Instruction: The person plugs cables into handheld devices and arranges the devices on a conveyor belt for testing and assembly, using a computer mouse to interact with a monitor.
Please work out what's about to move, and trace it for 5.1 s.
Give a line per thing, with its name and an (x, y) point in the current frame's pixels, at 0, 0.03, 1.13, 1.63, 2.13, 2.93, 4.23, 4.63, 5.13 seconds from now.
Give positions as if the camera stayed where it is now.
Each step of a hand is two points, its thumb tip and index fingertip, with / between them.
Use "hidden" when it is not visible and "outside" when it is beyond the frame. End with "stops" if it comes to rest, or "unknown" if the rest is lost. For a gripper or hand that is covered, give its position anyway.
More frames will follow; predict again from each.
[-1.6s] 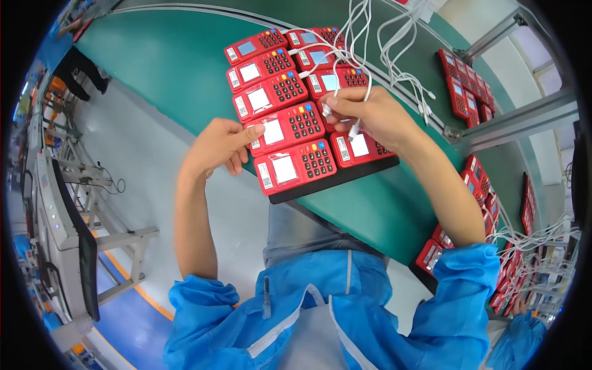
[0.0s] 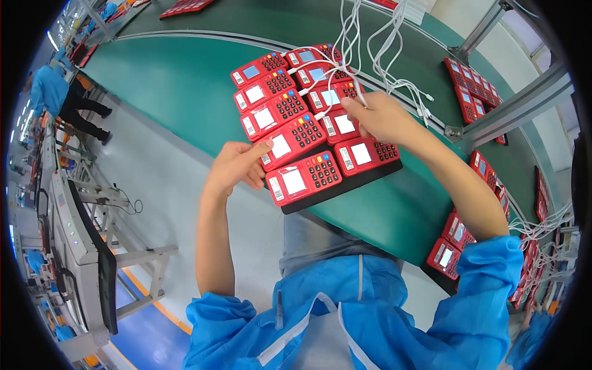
red handheld terminal: (304, 178) (304, 178) (302, 176) (301, 174) (303, 174) (284, 173) stops
bundle of white cables: (345, 55) (345, 55) (350, 63) (351, 56) (354, 43) stops
bundle of white cables: (388, 63) (388, 63) (388, 63) (388, 63) (388, 63) (407, 68) (415, 156) (408, 138) (426, 131)
left hand: (271, 139)/(261, 164) (271, 139)/(259, 166) (279, 183)/(276, 200) (283, 184)/(275, 204) (287, 181)/(281, 200) (269, 205)/(256, 185) (363, 210)/(359, 183) (377, 189)/(374, 178) (379, 205)/(371, 199)
right hand: (339, 105)/(340, 120) (346, 106)/(345, 120) (337, 140)/(340, 148) (329, 137)/(337, 149) (370, 137)/(385, 125) (394, 123)/(398, 115) (383, 161)/(346, 171) (387, 142)/(343, 151) (418, 119)/(384, 145)

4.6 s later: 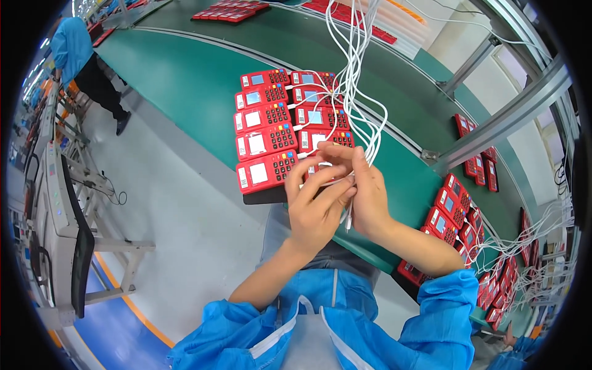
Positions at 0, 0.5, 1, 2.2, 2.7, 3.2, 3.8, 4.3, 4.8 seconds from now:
bundle of white cables: (372, 134) (385, 129) (388, 122) (405, 91) (415, 108) (412, 106) (402, 89) (394, 81) (391, 81)
left hand: (350, 190)/(347, 179) (351, 205)/(344, 197) (352, 171)/(354, 164) (298, 92)/(298, 73) (299, 92)/(305, 74) (301, 92)/(304, 76) (304, 90)/(303, 76) (297, 95)/(294, 86) (298, 105)/(301, 90)
right hand: (360, 148)/(323, 154) (387, 131)/(358, 151) (376, 137)/(340, 148) (340, 71)/(340, 80) (346, 64)/(341, 71) (342, 64)/(345, 74) (363, 116)/(364, 121) (355, 106)/(356, 103) (347, 96)/(347, 103)

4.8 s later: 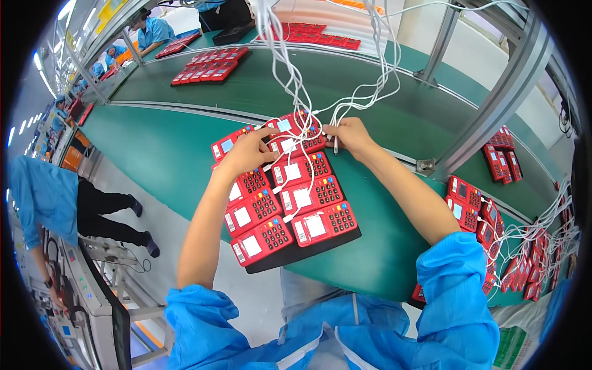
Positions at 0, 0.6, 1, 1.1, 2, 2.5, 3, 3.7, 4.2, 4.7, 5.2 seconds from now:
bundle of white cables: (363, 98) (361, 97) (364, 101) (362, 100) (364, 106) (363, 113) stops
left hand: (275, 156)/(274, 137) (275, 158)/(276, 137) (277, 158)/(278, 135) (277, 157)/(278, 136) (279, 154)/(278, 135) (284, 179)/(275, 165) (291, 183)/(282, 160) (290, 179)/(282, 155) (292, 178)/(282, 156) (289, 182)/(278, 172) (293, 207)/(283, 187)
right hand: (322, 128)/(325, 135) (322, 113)/(321, 119) (324, 112)/(323, 118) (324, 110)/(322, 117) (327, 142)/(341, 151) (330, 147)/(333, 153) (333, 136)/(327, 147) (336, 132)/(328, 138) (333, 138)/(332, 147) (341, 156)/(342, 150) (343, 169)/(349, 169)

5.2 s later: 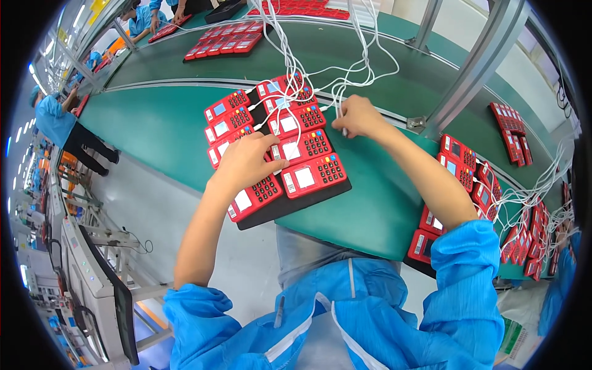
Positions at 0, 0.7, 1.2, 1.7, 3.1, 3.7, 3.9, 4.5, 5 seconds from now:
red handheld terminal: (314, 176) (314, 176) (314, 176) (314, 176) (330, 176) (333, 175) (334, 169) (327, 175) (322, 177)
bundle of white cables: (354, 74) (358, 74) (355, 74) (356, 72) (358, 80) (358, 83) (361, 77) (363, 59) (363, 59)
left hand: (285, 162)/(275, 144) (297, 162)/(283, 143) (294, 158)/(283, 137) (291, 158)/(282, 134) (333, 194)/(319, 165) (339, 195)/(315, 163) (342, 188)/(317, 158) (325, 195)/(319, 180) (324, 195)/(320, 190)
right hand: (335, 127)/(341, 128) (334, 108)/(334, 116) (330, 113)/(331, 117) (322, 109)/(322, 112) (352, 139)/(355, 149) (349, 139)/(353, 148) (348, 131)/(349, 140) unknown

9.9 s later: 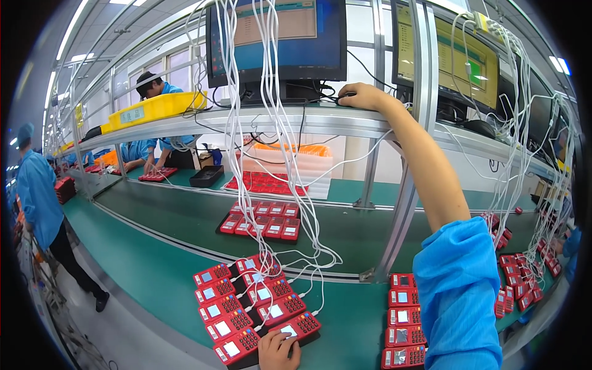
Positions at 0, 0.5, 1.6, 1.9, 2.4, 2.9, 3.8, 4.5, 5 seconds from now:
bundle of white cables: (507, 194) (507, 194) (507, 194) (507, 194) (474, 278) (481, 271) (477, 269) (472, 265) (470, 263)
black computer mouse: (347, 96) (347, 96) (359, 97) hidden hidden hidden hidden hidden hidden
right hand: (339, 103)/(340, 97) (341, 103)/(340, 95) (355, 83)/(360, 79) (414, 281)/(412, 276) (428, 354)/(428, 345) (422, 336)/(423, 329) (431, 319)/(436, 309) (430, 313)/(431, 305) (433, 312)/(434, 307)

